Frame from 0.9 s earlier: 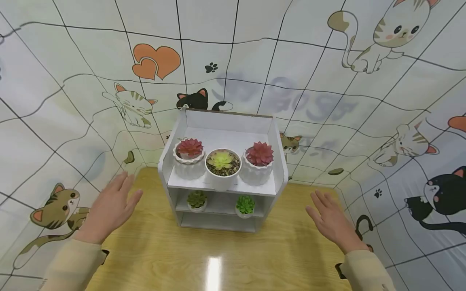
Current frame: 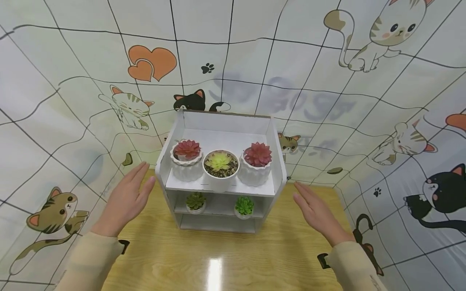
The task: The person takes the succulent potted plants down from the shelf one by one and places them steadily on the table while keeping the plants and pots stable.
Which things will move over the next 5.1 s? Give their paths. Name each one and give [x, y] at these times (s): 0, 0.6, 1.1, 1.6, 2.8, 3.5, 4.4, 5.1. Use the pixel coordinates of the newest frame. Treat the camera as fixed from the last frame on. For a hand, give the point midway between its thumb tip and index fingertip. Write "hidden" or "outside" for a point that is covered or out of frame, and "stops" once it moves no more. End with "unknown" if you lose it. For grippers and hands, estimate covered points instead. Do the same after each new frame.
white tiered shelf: [221, 172] [221, 172] [221, 172] [220, 172] [224, 172] [224, 172] [232, 174] [241, 175]
red succulent in white scalloped pot: [187, 157] [187, 157] [187, 157] [187, 157] [190, 156] [191, 157] [199, 158] [208, 159]
yellow-green succulent in round white pot: [221, 167] [221, 167] [221, 167] [221, 167] [224, 167] [224, 168] [234, 169] [243, 170]
left hand: [154, 171] [160, 161] [164, 155] [166, 156] [170, 156] [170, 157] [179, 158] [188, 159]
right hand: [298, 187] [287, 169] [285, 163] [284, 163] [288, 164] [289, 164] [298, 166] [307, 167]

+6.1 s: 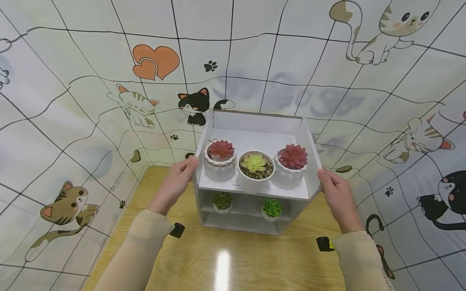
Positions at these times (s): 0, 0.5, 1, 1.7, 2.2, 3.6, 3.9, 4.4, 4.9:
left hand: [201, 157] [200, 156] [196, 157] [195, 156] [196, 155] [214, 149] [219, 150] stops
right hand: [323, 168] [321, 167] [317, 167] stops

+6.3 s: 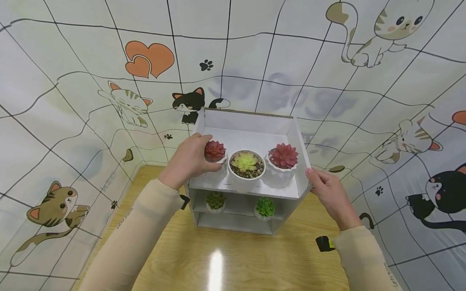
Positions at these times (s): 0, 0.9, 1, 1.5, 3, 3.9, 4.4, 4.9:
red succulent in white scalloped pot: [214, 156] [213, 160] [213, 161] [211, 162] [207, 168] [205, 173] [203, 177] [201, 184]
left hand: [220, 154] [218, 157] [218, 159] [217, 162] [213, 166] [210, 172] [209, 176] [206, 182]

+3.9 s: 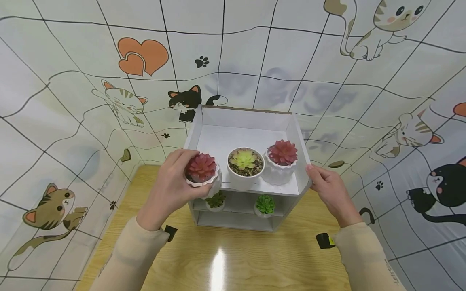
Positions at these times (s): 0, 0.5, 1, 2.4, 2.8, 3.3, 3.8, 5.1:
red succulent in white scalloped pot: [202, 172] [201, 177] [198, 183] [193, 207] [194, 211] [195, 217] [198, 221] [198, 226]
left hand: [208, 171] [207, 175] [203, 182] [198, 206] [198, 211] [199, 216] [202, 220] [202, 226]

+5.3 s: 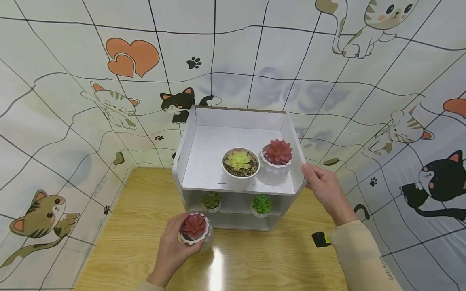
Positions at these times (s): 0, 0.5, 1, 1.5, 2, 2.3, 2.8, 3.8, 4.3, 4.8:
red succulent in white scalloped pot: [194, 229] [196, 230] [197, 230] [198, 232] [198, 232] [198, 233] [198, 234] stops

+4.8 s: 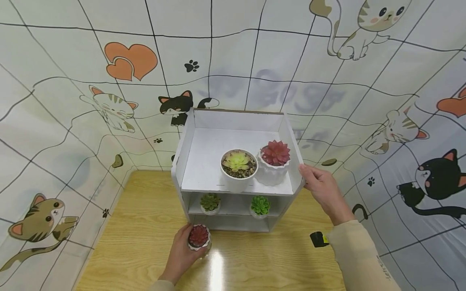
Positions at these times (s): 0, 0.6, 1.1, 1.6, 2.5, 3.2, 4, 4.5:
left hand: [202, 237] [201, 234] [204, 227] [209, 222] [223, 198] [231, 179] [238, 165] [241, 165]

